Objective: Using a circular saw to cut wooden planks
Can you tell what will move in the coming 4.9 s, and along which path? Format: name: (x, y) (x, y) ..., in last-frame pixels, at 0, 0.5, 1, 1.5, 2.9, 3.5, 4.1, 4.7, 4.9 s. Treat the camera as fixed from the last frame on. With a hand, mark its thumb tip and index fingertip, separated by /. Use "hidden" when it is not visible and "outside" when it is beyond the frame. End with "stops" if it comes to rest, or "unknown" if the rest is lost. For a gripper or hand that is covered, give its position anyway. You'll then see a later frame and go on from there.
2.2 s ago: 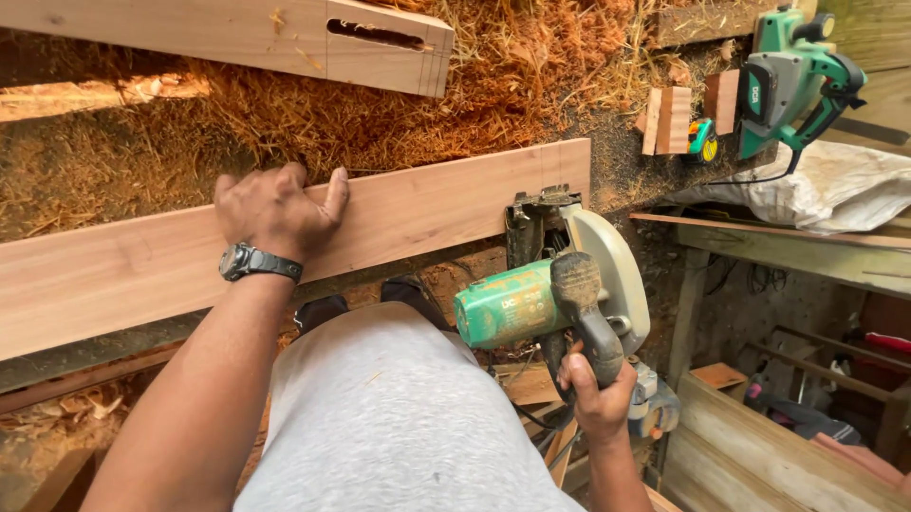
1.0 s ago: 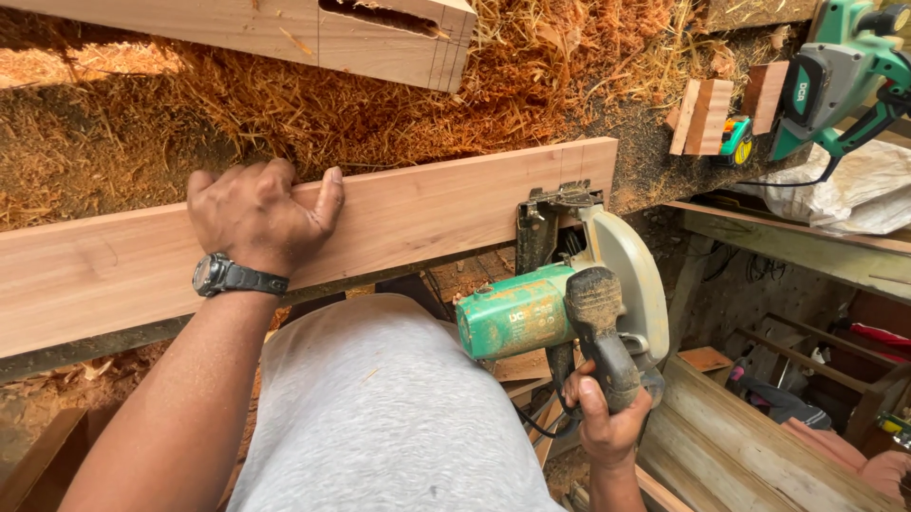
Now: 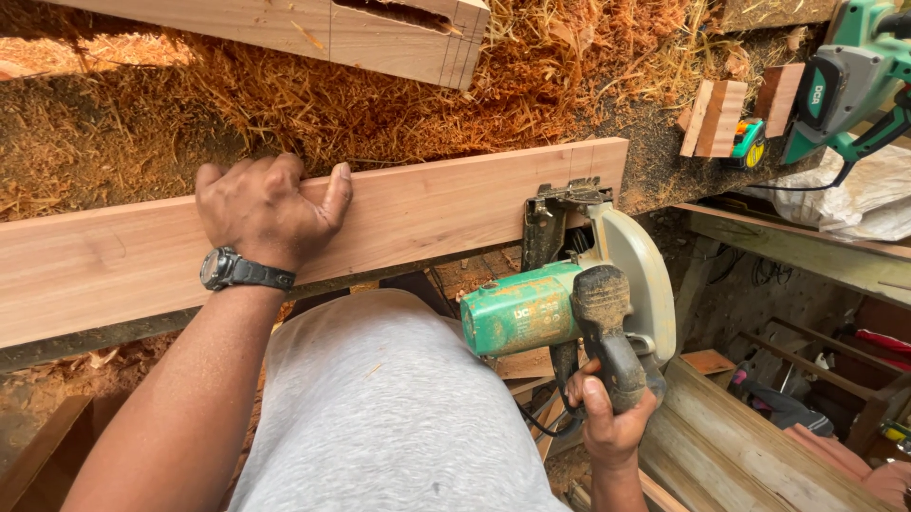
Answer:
green circular saw: (581, 296) (581, 293) (581, 290) (581, 284) (583, 263) (586, 251) (588, 239) (589, 231) (590, 228)
long wide wooden plank: (316, 230) (314, 232) (312, 231) (309, 232) (299, 230) (295, 228) stops
right hand: (591, 378)/(586, 370) (591, 377)/(586, 368) (592, 375)/(588, 365) (592, 370)/(588, 362) (596, 353)/(593, 343) (599, 343)/(596, 333) (604, 334)/(604, 320) (607, 327)/(612, 313) (607, 324)/(608, 311)

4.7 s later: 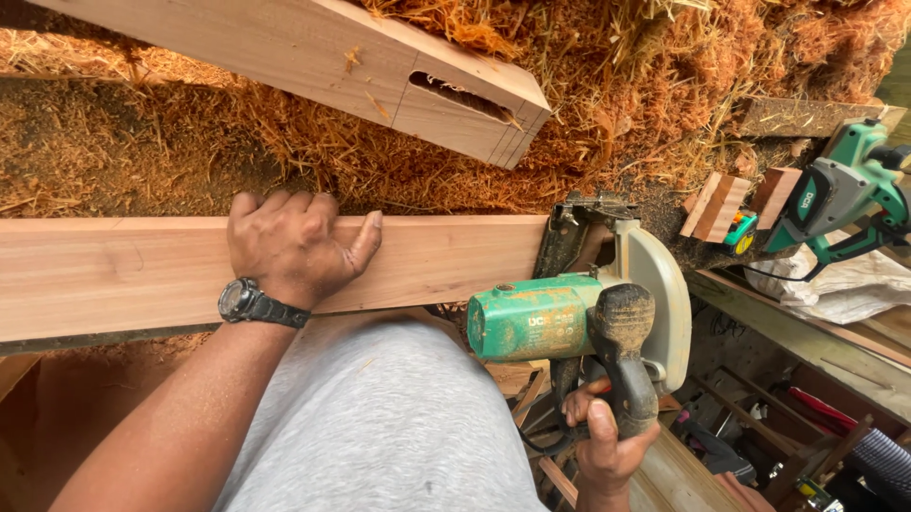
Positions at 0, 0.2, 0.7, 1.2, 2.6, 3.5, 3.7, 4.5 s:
green circular saw: (592, 307) (593, 307) (596, 303) (599, 299) (608, 265) outside outside outside
long wide wooden plank: (313, 266) (316, 265) (315, 263) (313, 261) (298, 265) (286, 266) (282, 262) (170, 324)
left hand: (377, 213)/(325, 227) (375, 213)/(324, 226) (377, 212)/(325, 226) (376, 211)/(325, 228) (377, 209)/(325, 227) (372, 211)/(330, 213) (365, 210)/(323, 209) (157, 323)/(108, 344)
right hand: (595, 404)/(600, 388) (596, 402)/(597, 387) (599, 398)/(600, 383) (601, 392)/(602, 377) (618, 362)/(617, 326) (796, 103)/(785, 121) (792, 98)/(799, 97) (581, 264)/(587, 244)

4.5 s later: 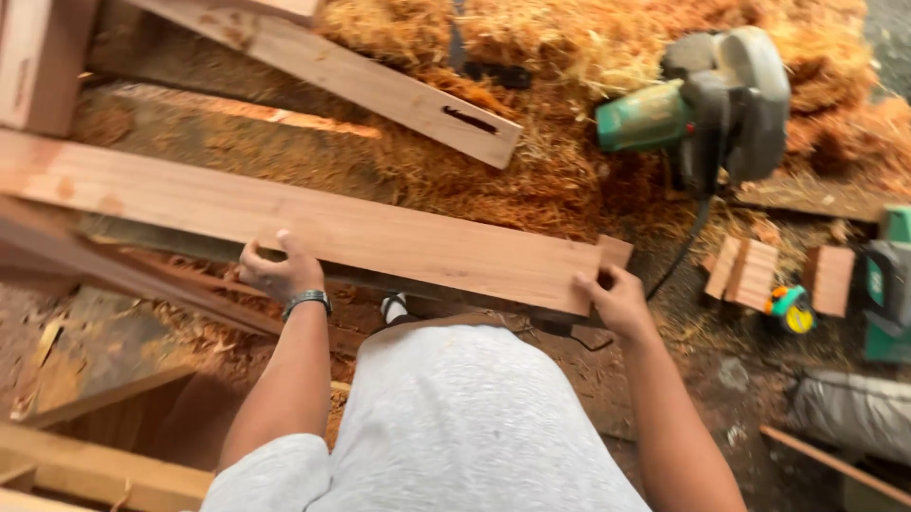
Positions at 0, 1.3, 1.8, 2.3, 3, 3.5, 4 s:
long wide wooden plank: (292, 220) (407, 289) (224, 251) (73, 286) (117, 226) (101, 227) (101, 227)
left hand: (286, 234)/(259, 241) (258, 321)/(309, 330) (214, 328)/(257, 310) (156, 321)/(187, 298) (153, 285)/(195, 293) (262, 393)/(274, 404) (305, 387)/(319, 395)

